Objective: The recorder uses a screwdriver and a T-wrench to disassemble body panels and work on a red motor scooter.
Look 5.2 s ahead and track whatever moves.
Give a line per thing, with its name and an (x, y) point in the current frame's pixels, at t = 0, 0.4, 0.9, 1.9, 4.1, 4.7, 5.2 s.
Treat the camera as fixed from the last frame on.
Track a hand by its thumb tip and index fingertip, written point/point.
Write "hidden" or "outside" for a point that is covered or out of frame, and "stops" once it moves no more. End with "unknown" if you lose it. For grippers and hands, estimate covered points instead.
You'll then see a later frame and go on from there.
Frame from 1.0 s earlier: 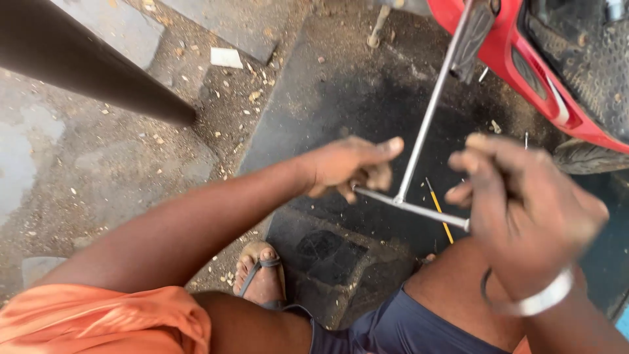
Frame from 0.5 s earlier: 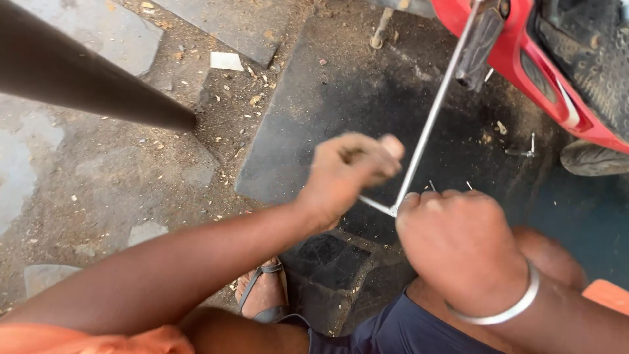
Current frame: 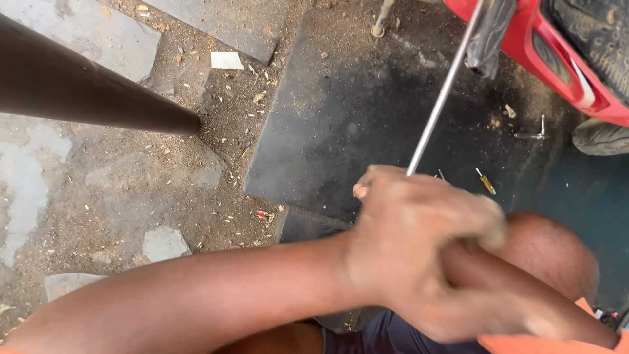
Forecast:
silver T-handle socket wrench: (439, 103) (448, 111) (426, 126) (419, 124) (418, 181) (399, 138) (399, 138)
left hand: (509, 308)/(471, 249) (596, 266)/(529, 238) (459, 34)/(467, 8) (448, 30)/(457, 25) unknown
right hand: (353, 184)/(358, 188) (381, 182)/(379, 162) (379, 212)/(400, 172) (393, 214)/(424, 154) (411, 232)/(402, 221) (523, 133)/(512, 121) (524, 110)/(502, 99)

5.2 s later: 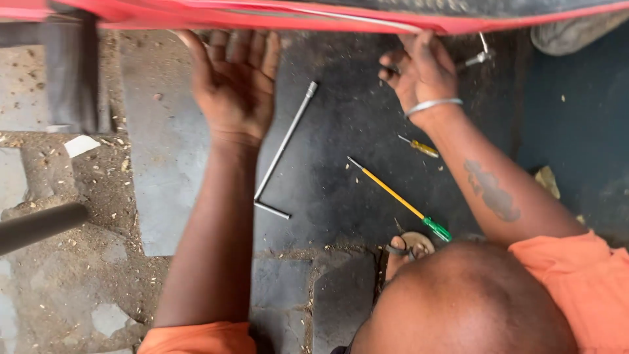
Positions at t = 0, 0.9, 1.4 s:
gray folding scooter footrest: (75, 74) (75, 74) outside
left hand: (175, 43)/(229, 20) (10, 136)/(51, 96) outside
right hand: (430, 39)/(410, 34) (381, 89)/(376, 89) (367, 130)/(363, 133)

